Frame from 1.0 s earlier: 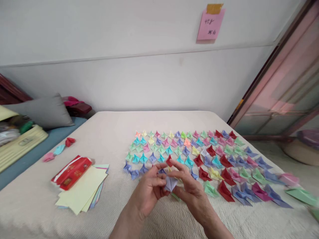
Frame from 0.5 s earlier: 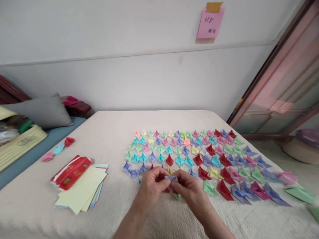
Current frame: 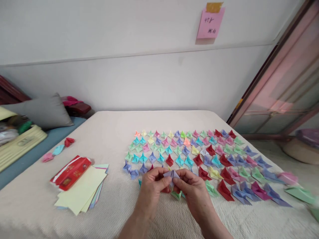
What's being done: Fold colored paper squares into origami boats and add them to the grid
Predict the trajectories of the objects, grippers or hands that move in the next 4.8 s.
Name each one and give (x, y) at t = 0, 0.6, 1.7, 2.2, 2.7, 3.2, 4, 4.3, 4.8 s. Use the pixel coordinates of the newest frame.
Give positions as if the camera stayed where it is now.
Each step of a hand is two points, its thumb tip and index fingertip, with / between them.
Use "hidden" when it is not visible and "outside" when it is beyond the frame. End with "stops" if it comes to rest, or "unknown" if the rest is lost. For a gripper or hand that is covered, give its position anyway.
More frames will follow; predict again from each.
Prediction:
lavender folded origami paper: (171, 176) (172, 178) (174, 178) (175, 180) (176, 180) (177, 182) (175, 186) (173, 184) (175, 178)
left hand: (172, 176)/(171, 174) (171, 177)/(171, 176) (175, 182)/(172, 175) (174, 179)/(172, 178) (174, 178)/(175, 184) (173, 177)/(173, 187) (173, 176)/(172, 191) (171, 172)/(171, 183) (172, 181)/(174, 178)
right hand: (172, 177)/(174, 178) (172, 177)/(174, 177) (178, 182)/(176, 189) (174, 182)/(176, 178) (173, 181)/(174, 184) (172, 183)/(172, 188) (175, 177)/(178, 190) (174, 175)/(177, 187) (179, 169)/(176, 185)

